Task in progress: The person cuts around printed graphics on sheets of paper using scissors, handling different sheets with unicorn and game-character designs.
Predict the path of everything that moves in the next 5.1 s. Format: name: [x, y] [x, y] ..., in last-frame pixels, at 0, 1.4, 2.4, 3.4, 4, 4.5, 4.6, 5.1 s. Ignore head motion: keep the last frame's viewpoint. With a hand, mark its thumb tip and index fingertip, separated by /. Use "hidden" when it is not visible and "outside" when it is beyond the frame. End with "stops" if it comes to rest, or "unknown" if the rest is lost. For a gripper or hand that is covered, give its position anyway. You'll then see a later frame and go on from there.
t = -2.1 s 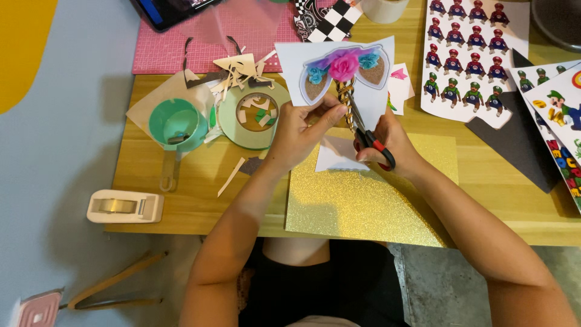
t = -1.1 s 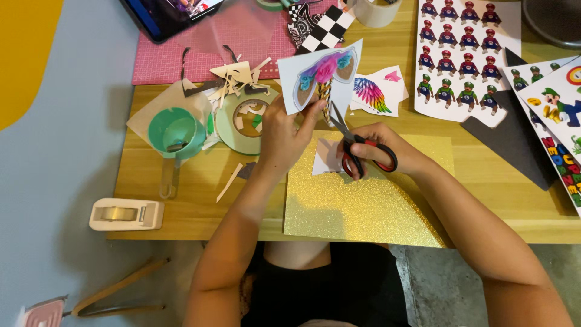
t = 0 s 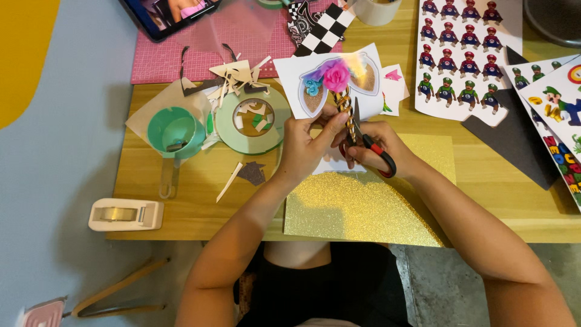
unicorn horn and ears paper print: [336, 82] [328, 88] [329, 92] [333, 93] [333, 95] [343, 103] stops
left hand: [344, 117]/[342, 122] [341, 117]/[338, 115] [335, 112]/[332, 114] [339, 116]/[338, 122] [335, 116]/[336, 116] [344, 125]/[340, 125] [342, 125]/[339, 125] [344, 137]/[338, 122]
right hand: [351, 152]/[339, 149] [346, 145]/[350, 154] [343, 150]/[339, 149] [347, 147]/[349, 154] stops

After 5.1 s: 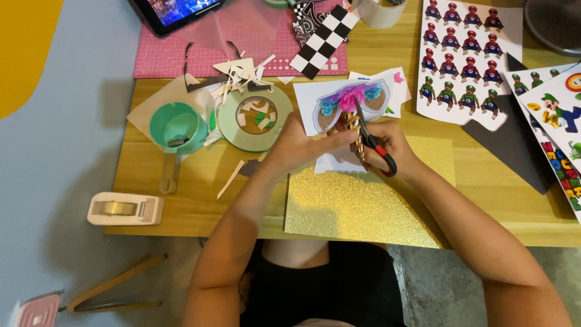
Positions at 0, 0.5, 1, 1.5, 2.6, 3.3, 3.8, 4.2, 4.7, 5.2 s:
unicorn horn and ears paper print: [350, 103] [363, 96] [361, 97] [355, 98] [362, 137] [346, 129] [345, 131] [363, 135] [375, 132] [375, 132]
red and black scissors: [369, 139] [385, 138] [384, 137] [379, 135] [395, 163] [372, 148] [370, 149] [390, 167] [379, 157] [379, 157]
left hand: [350, 136]/[345, 121] [333, 111]/[334, 102] [330, 110]/[332, 98] [324, 106]/[328, 92] [351, 133]/[351, 125] [343, 118]/[338, 118] [344, 119]/[338, 120] [352, 131]/[357, 117] [351, 129]/[345, 135] [352, 128]/[345, 135]
right hand: [362, 149]/[356, 152] [369, 142]/[362, 146] [364, 138]/[363, 146] [364, 142]/[368, 151] [357, 163]/[350, 153] [356, 160]/[355, 156] [353, 157]/[354, 160] [362, 169]/[354, 154] [363, 175]/[354, 155] [357, 172]/[351, 155]

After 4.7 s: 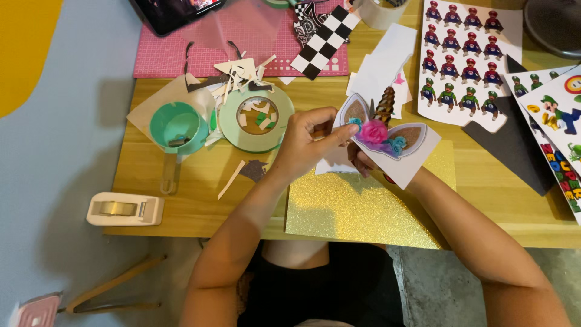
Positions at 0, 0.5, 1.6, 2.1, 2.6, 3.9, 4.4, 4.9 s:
unicorn horn and ears paper print: [377, 134] [377, 134] [365, 140] [356, 142] [320, 123] [319, 136] [307, 141] [341, 90]
red and black scissors: [379, 158] [379, 159] [367, 123] [366, 126] [369, 138] [367, 141] [360, 151] [382, 132]
left hand: [352, 131]/[346, 136] [353, 130]/[346, 137] [345, 135]/[342, 133] [343, 132]/[340, 123] [321, 107]/[311, 73] [329, 121]/[314, 77] [317, 129]/[311, 83] [339, 111]/[331, 84]
right hand: [363, 176]/[354, 156] [357, 173]/[351, 156] [356, 161]/[352, 151] [357, 155]/[354, 148] [355, 149]/[355, 155] [356, 150]/[357, 155] [349, 160]/[358, 169] [365, 135]/[366, 146]

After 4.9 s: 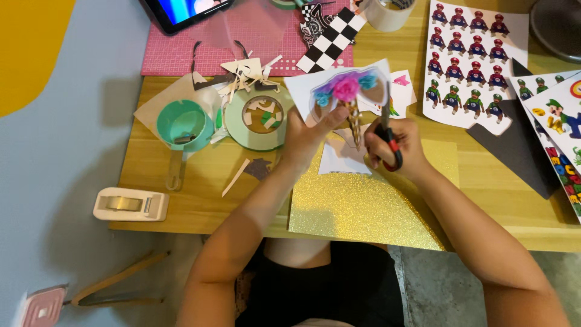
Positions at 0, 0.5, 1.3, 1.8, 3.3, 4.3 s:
unicorn horn and ears paper print: [345, 92] [341, 104] [329, 101] [330, 106] [333, 118] [334, 132]
red and black scissors: [386, 134] [382, 134] [374, 139] [373, 140] [368, 145] [364, 149]
left hand: [343, 112]/[336, 85] [341, 111]/[338, 101] [319, 103]/[318, 98] [322, 105]/[322, 98] [331, 112]/[330, 101] [334, 126]/[328, 123]
right hand: [368, 137]/[369, 147] [365, 140]/[364, 145] [360, 146]/[365, 157] [359, 149]/[362, 158] [351, 157]/[358, 163] [354, 159]/[357, 166]

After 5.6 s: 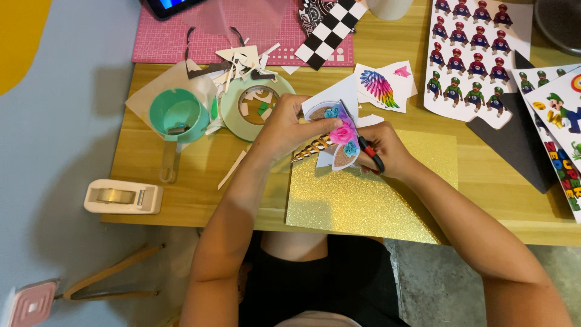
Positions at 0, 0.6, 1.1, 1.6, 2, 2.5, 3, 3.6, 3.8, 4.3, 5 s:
unicorn horn and ears paper print: [340, 133] [362, 104] [349, 102] [353, 110] [354, 114] [350, 107] [337, 95] [338, 109] [339, 110] [345, 113] [336, 104]
red and black scissors: [364, 144] [379, 130] [382, 129] [384, 127] [387, 128] [387, 128] [378, 133] [376, 134] [375, 133] stops
left hand: [340, 125]/[339, 116] [363, 123]/[361, 114] [342, 107]/[333, 119] [347, 115]/[343, 118] [352, 122]/[352, 115] [346, 116]/[341, 119] [334, 100]/[334, 93] [351, 117]/[339, 128] [352, 118]/[347, 124] [355, 118]/[350, 129] [348, 113]/[344, 118]
right hand: [345, 154]/[347, 155] [360, 128]/[360, 135] [364, 134]/[361, 136] [367, 135]/[366, 137] [373, 136]/[367, 136] [370, 135]/[366, 138] [362, 146]/[368, 149] [375, 153]/[358, 126] [374, 150]/[357, 128] [371, 143]/[365, 109] [358, 139]/[375, 112]

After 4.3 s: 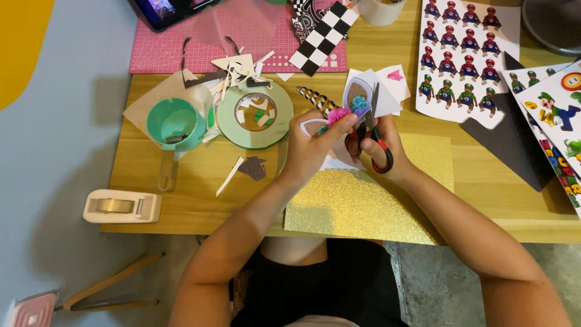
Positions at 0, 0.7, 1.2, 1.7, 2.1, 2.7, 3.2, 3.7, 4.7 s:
unicorn horn and ears paper print: [340, 115] [331, 106] [324, 110] [327, 112] [323, 110] [312, 107] [327, 72] [331, 71] [341, 72]
left hand: [350, 120]/[345, 130] [343, 116]/[339, 120] [343, 116]/[340, 112] [347, 122]/[341, 121] [345, 120]/[338, 117] [330, 123]/[321, 109] [317, 98]/[319, 97] [324, 99]/[321, 105] [327, 99]/[323, 104]
right hand: [366, 144]/[360, 111] [353, 141]/[370, 114] [350, 145]/[374, 125] [350, 145]/[379, 114] [351, 143]/[382, 114] [347, 147]/[375, 119] [348, 146]/[345, 136] [351, 145]/[351, 145] [345, 143]/[356, 151]

